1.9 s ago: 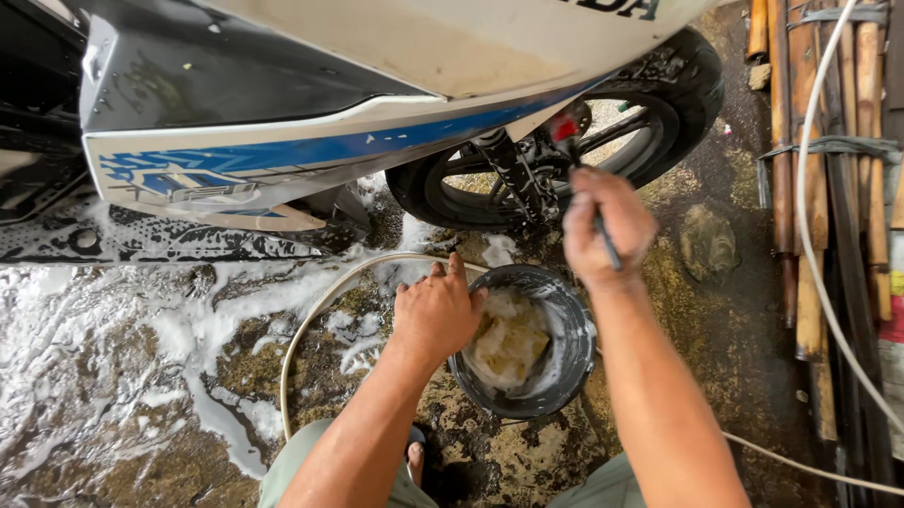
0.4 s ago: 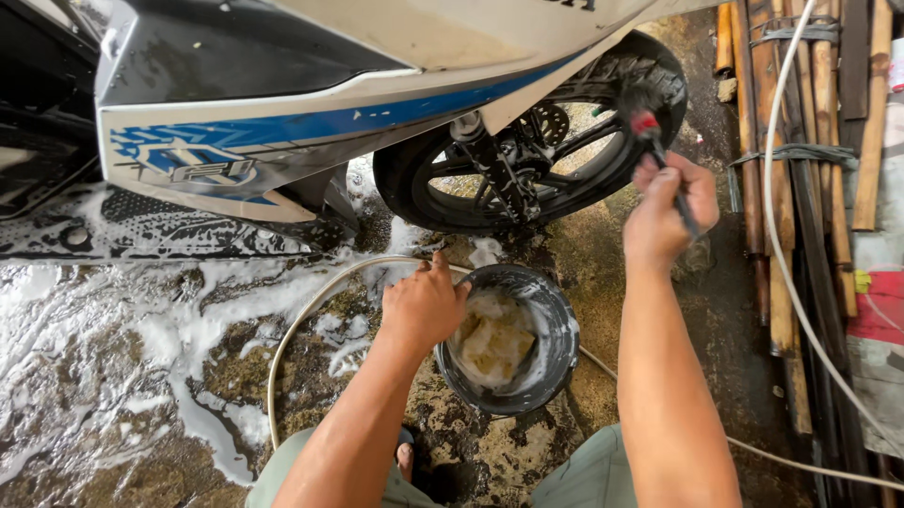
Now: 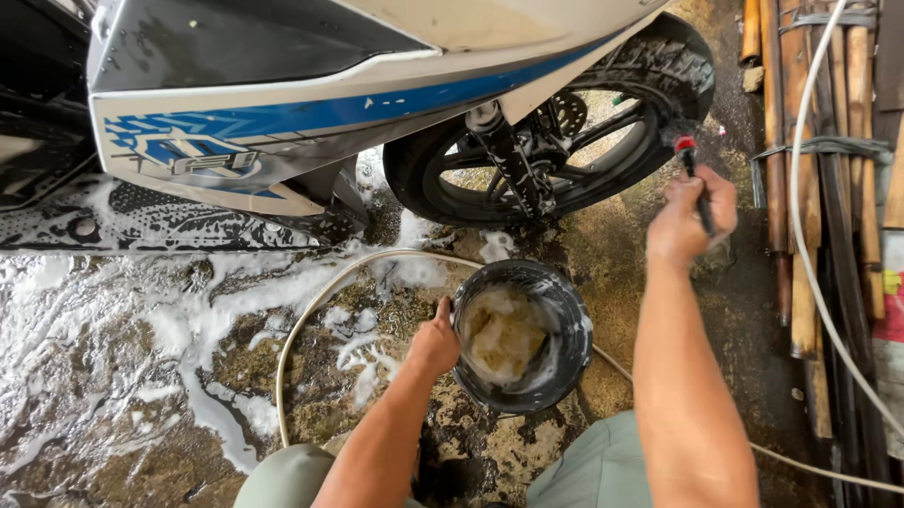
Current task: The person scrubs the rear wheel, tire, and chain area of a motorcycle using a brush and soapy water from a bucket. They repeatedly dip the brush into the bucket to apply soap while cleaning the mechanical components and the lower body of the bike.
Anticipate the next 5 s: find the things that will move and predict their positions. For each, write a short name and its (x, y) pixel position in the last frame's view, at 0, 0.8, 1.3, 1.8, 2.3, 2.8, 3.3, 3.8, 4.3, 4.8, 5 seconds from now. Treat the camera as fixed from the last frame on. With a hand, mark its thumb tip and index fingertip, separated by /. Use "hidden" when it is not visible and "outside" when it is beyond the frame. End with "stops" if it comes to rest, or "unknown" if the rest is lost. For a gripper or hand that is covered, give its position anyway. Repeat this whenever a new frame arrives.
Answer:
black detailing brush with red collar: (694, 175) (600, 160) (587, 153) (688, 156) (726, 134) (705, 120) (730, 155) (688, 150) (665, 159) (651, 161) (604, 174)
black plastic bucket: (518, 336) (491, 371) stops
left hand: (461, 341)/(447, 306) (446, 335)/(430, 298) (456, 327)/(414, 281) (456, 312)/(423, 270) (475, 291)/(446, 250) (487, 290)/(459, 255) stops
right hand: (690, 178)/(687, 169) (587, 164)/(579, 155) (585, 134)/(576, 131) (688, 167)/(687, 156) (738, 151)/(737, 140) (710, 122)/(699, 111) (732, 159)/(731, 144) (698, 163)/(693, 151) (665, 169)/(660, 162) (649, 168)/(640, 164) (611, 180)/(601, 180)

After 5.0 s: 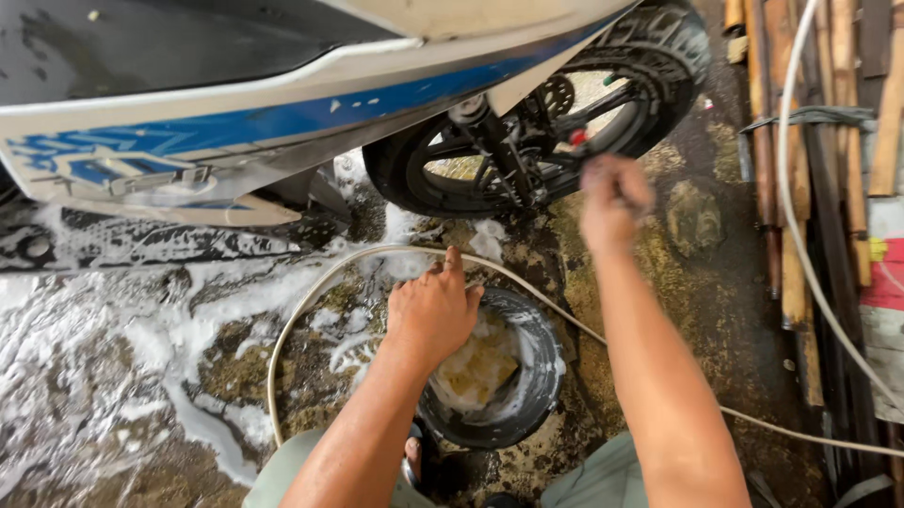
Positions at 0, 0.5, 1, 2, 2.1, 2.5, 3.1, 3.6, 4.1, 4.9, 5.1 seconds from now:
black detailing brush with red collar: (593, 159) (587, 179) (580, 206) (485, 348) (486, 345) (485, 347) (489, 365) (508, 332) (740, 118) (685, 165) (657, 182)
black plastic bucket: (489, 367) (489, 367) (489, 367) (505, 351) (507, 345) (502, 354) stops
left hand: (481, 293)/(450, 255) (474, 292)/(442, 255) (468, 290)/(439, 253) (466, 310)/(469, 290) (468, 309)/(478, 279) (446, 315)/(462, 285) (456, 321)/(448, 282) (467, 295)/(453, 261) (486, 275)/(470, 239) (499, 294)/(483, 259) (493, 297)/(478, 262)
right hand: (601, 165)/(590, 166) (600, 181)/(592, 173) (589, 211)/(582, 205) (467, 351)/(467, 353) (471, 347)/(472, 345) (478, 342)/(480, 340) (470, 368)/(470, 368) (511, 325)/(506, 328) (744, 133)/(747, 124) (691, 166)/(686, 160) (667, 180)/(660, 176)

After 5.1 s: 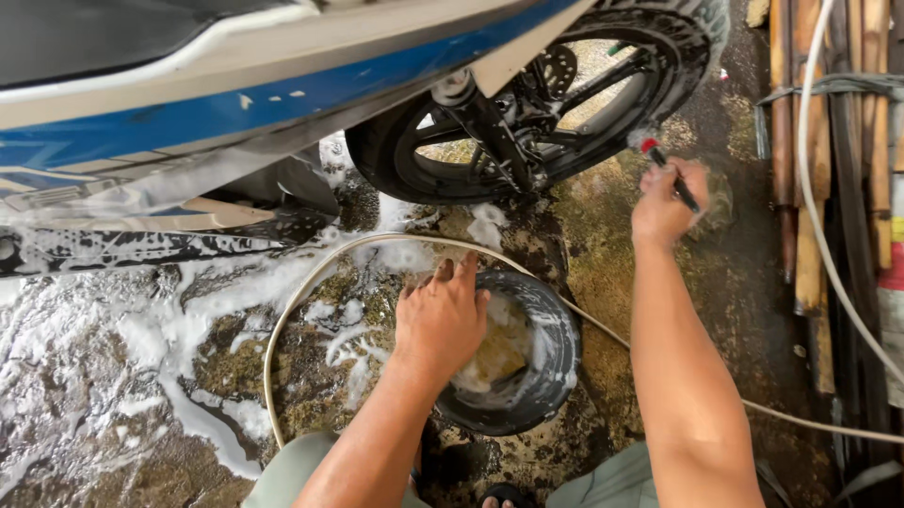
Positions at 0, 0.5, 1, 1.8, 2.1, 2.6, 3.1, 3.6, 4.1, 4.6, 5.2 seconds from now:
black detailing brush with red collar: (665, 168) (600, 169) (613, 188) (664, 183) (626, 197) (658, 181) (703, 149) (709, 124) (706, 89) (627, 188) (541, 214)
left hand: (486, 297)/(471, 258) (481, 301)/(467, 263) (467, 293)/(452, 259) (475, 301)/(463, 265) (486, 300)/(474, 264) (480, 296)/(473, 262) (484, 296)/(474, 261) (483, 293)/(469, 260) (486, 293)/(473, 260) (479, 301)/(464, 264) (435, 347)/(439, 292)
right hand: (676, 166)/(669, 161) (594, 168)/(591, 164) (595, 194)/(592, 193) (675, 185)/(675, 180) (659, 194)/(658, 195) (693, 171)/(677, 171) (708, 157)/(702, 150) (718, 145)/(717, 133) (721, 105)/(708, 91) (638, 181)/(630, 185) (543, 213)/(537, 211)

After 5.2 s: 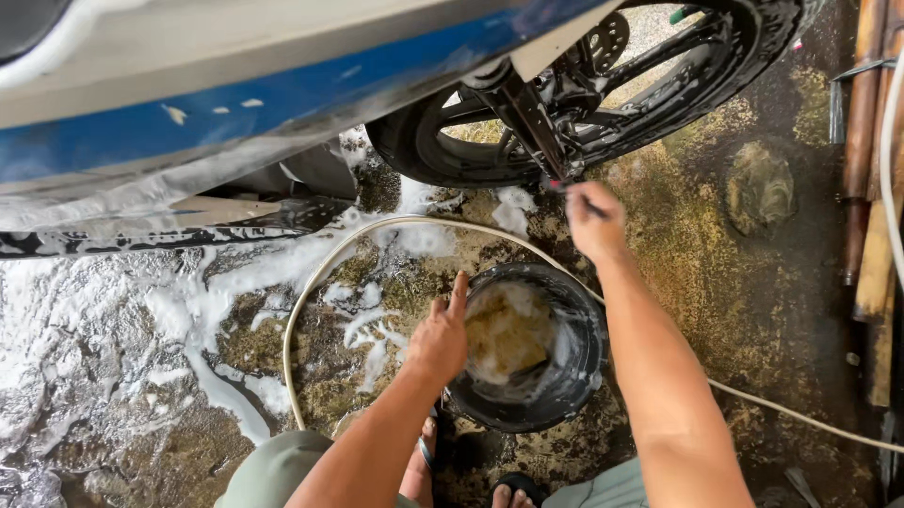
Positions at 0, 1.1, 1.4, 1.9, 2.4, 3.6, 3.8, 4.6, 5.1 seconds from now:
black detailing brush with red collar: (572, 196) (557, 207) (529, 204) (569, 206) (610, 194) (601, 186) (636, 180) (623, 162) (634, 159)
black plastic bucket: (524, 347) (463, 363) stops
left hand: (453, 337)/(459, 279) (445, 319)/(440, 278) (448, 313)/(438, 275) (444, 322)/(428, 280) (449, 332)/(426, 287) (466, 337)/(449, 291) (469, 340)/(450, 292) (463, 338)/(445, 291) (400, 327)/(390, 317)
right hand: (574, 195)/(567, 192) (554, 208)/(546, 208) (533, 208)/(526, 205) (560, 200)/(553, 195) (618, 200)/(616, 199) (618, 185)/(618, 185) (628, 179)/(617, 179) (636, 163)/(631, 161) (654, 157)/(652, 153)

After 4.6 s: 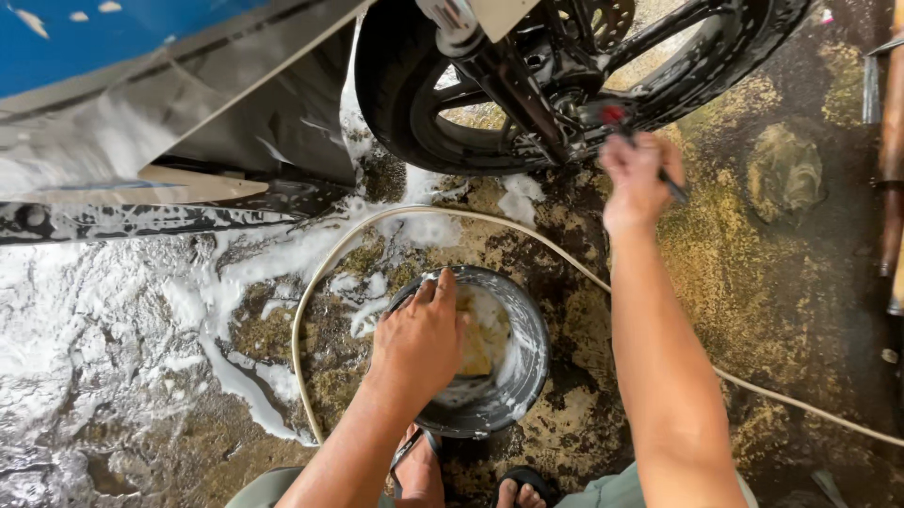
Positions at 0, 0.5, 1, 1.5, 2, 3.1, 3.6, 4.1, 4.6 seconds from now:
black detailing brush with red collar: (633, 144) (643, 140) (612, 290) (554, 286) (525, 293) (624, 136) (664, 120) (661, 50) (662, 36)
black plastic bucket: (463, 351) (462, 350) (543, 318) (555, 322) stops
left hand: (460, 323)/(443, 276) (404, 315)/(395, 305) (477, 315)/(468, 306) (486, 306)/(461, 287) (485, 319)/(474, 271) (478, 315)/(455, 266) (485, 300)/(464, 257) (496, 298)/(473, 250) (496, 297)/(472, 248)
right hand: (646, 144)/(641, 143) (665, 137)/(662, 133) (607, 294)/(599, 286) (531, 285)/(527, 283) (514, 295)/(514, 292) (648, 137)/(648, 135) (680, 123)/(679, 118) (672, 40)/(666, 36) (673, 20)/(668, 22)

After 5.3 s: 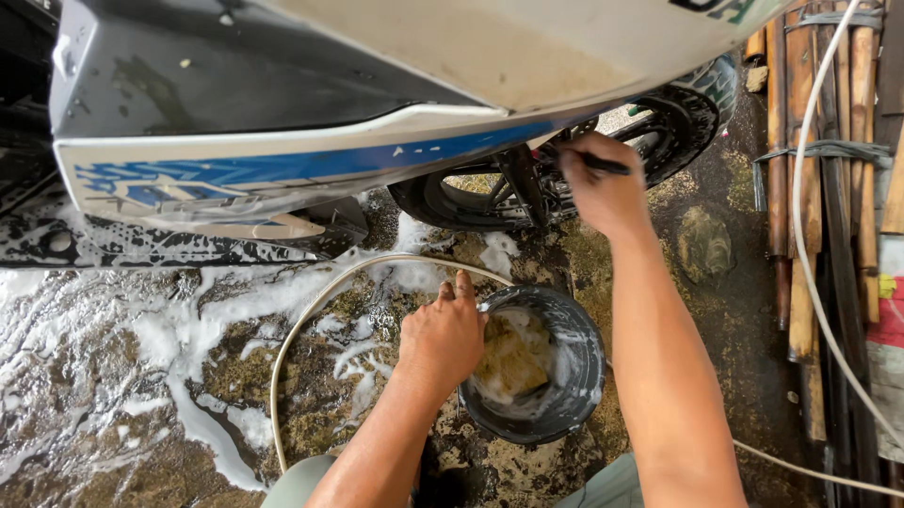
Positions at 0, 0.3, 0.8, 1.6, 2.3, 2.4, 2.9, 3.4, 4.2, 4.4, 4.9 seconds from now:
black detailing brush with red collar: (582, 159) (588, 195) (619, 200) (608, 206) (570, 239) (572, 239) (659, 224) (670, 232) (520, 250) (486, 238) (493, 325)
black plastic bucket: (530, 364) (530, 364) (530, 364) (530, 364) (530, 362) (533, 365) (484, 380) (482, 384) (424, 393) (435, 379) (441, 378)
left hand: (480, 314)/(459, 278) (477, 312)/(456, 277) (491, 324)/(473, 285) (487, 337)/(471, 301) (474, 389)/(451, 337) (467, 390)/(452, 335) (403, 404)/(403, 357) (413, 395)/(402, 362) (347, 374)/(348, 357) (364, 365)/(367, 355) (382, 345)/(374, 325)
right hand: (562, 164)/(552, 159) (587, 195)/(581, 191) (632, 203)/(626, 203) (615, 205)/(611, 201) (567, 240)/(562, 237) (564, 243)/(562, 241) (652, 232)/(647, 226) (681, 225)/(676, 218) (513, 243)/(505, 239) (491, 238)/(486, 235) (486, 315)/(484, 321)

